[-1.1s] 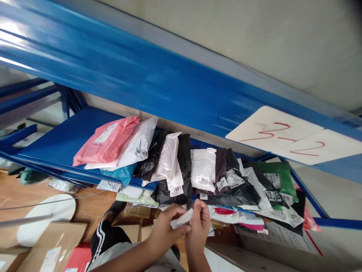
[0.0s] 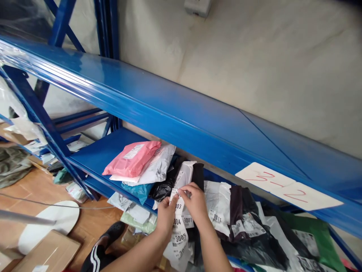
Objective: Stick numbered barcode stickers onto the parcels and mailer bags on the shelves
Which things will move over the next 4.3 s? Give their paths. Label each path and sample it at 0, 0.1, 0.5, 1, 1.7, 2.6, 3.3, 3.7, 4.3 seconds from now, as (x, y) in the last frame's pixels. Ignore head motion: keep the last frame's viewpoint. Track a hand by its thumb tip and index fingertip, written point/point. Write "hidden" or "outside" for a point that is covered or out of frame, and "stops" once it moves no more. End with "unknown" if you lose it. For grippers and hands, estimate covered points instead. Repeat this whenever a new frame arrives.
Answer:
strip of numbered barcode stickers: (179, 236) (179, 235) (165, 231) (159, 221) (141, 222) (134, 225) (152, 197) (156, 196) (115, 217)
barcode sticker 3003: (178, 206) (179, 205) (168, 216) (162, 196) (164, 194) stops
barcode sticker 3004: (177, 222) (178, 221) (164, 233) (161, 210) (146, 203) (142, 194) hidden hidden (144, 195)
barcode sticker 3005: (180, 239) (180, 239) (169, 231) (158, 222) (138, 218) (136, 203) (151, 179) (153, 178) (157, 174)
barcode sticker 3006: hidden hidden hidden hidden (136, 232) (133, 216) (152, 189) (155, 187) (123, 191)
barcode sticker 3007: hidden hidden hidden hidden hidden (131, 232) (151, 199) (155, 198) (121, 204)
left hand: (179, 194)/(177, 203) (181, 194)/(181, 200) (167, 215)/(168, 222) (160, 193)/(159, 204) (144, 203)/(147, 202) (138, 197)/(132, 210) (154, 172)/(151, 183) (155, 175)/(151, 186) (122, 187)/(124, 193)
right hand: (181, 189)/(179, 192) (181, 190)/(180, 193) (182, 190)/(185, 176) (165, 192)/(162, 193) (168, 189)/(164, 184) (148, 189)/(145, 192) (156, 174)/(156, 174) (160, 175)/(159, 177) (136, 171)/(131, 167)

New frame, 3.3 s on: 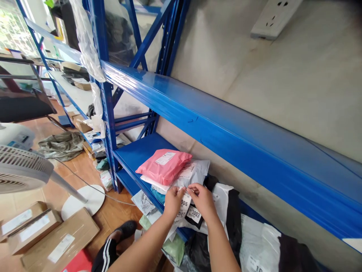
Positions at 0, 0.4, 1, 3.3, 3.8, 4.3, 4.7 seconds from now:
strip of numbered barcode stickers: (181, 212) (184, 212) (145, 219) hidden hidden hidden (138, 218)
pink mailer bag: (165, 165) (165, 165) (165, 165) (153, 158) (150, 160) (157, 165) (156, 171)
barcode sticker 3005: (186, 193) (187, 192) (194, 187) stops
barcode sticker 3006: (184, 203) (186, 202) (156, 196) (162, 182) stops
barcode sticker 3007: (180, 214) (184, 214) (151, 208) hidden hidden hidden hidden
left hand: (187, 186)/(180, 196) (187, 189)/(180, 198) (154, 191)/(154, 198) unknown
right hand: (188, 188)/(187, 187) (190, 190)/(188, 191) (167, 178)/(163, 173) (145, 166)/(144, 167) (139, 170)/(137, 170) (158, 174)/(156, 175) (168, 187)/(165, 187)

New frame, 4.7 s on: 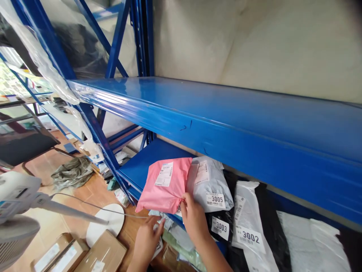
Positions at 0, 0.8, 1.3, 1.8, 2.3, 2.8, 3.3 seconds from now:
strip of numbered barcode stickers: (158, 243) (167, 239) (164, 242) (164, 244) (158, 246) (159, 238) (147, 254)
barcode sticker 3007: hidden (168, 225) (168, 221) (169, 220) (159, 224) (156, 207) (169, 197)
left hand: (164, 218)/(164, 218) (166, 217)/(166, 215) (164, 212)/(165, 215) (164, 214)/(166, 215) (156, 219)/(154, 228) (157, 216)/(149, 226) (158, 210)/(168, 189)
right hand: (182, 201)/(180, 201) (168, 219)/(167, 218) (170, 213)/(169, 214) (170, 213)/(170, 213) (162, 219)/(160, 224) (163, 202)/(159, 205) (176, 199)/(178, 182)

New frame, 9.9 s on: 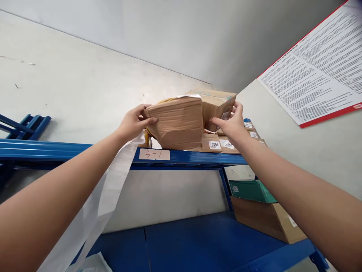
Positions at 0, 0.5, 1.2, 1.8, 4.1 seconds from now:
strip of numbered barcode stickers: (107, 193) (90, 177) outside (5, 197) hidden
flat white mailer bag: (93, 264) (93, 264) (93, 264) (93, 264) (148, 249)
flat brown parcel with yellow tape: (175, 122) (139, 70) (80, 113) (93, 134) hidden
cardboard box labelled 3009: hidden (193, 117) (180, 141) stops
small yellow-taped box labelled 3010: (145, 140) (145, 140) (145, 140) (136, 139) (185, 124)
small cardboard box labelled 3011: (149, 123) (149, 123) (149, 123) (137, 122) (184, 111)
left hand: (158, 121)/(156, 111) (113, 84)/(102, 88) (69, 104)/(60, 93) (81, 129)/(78, 121) unknown

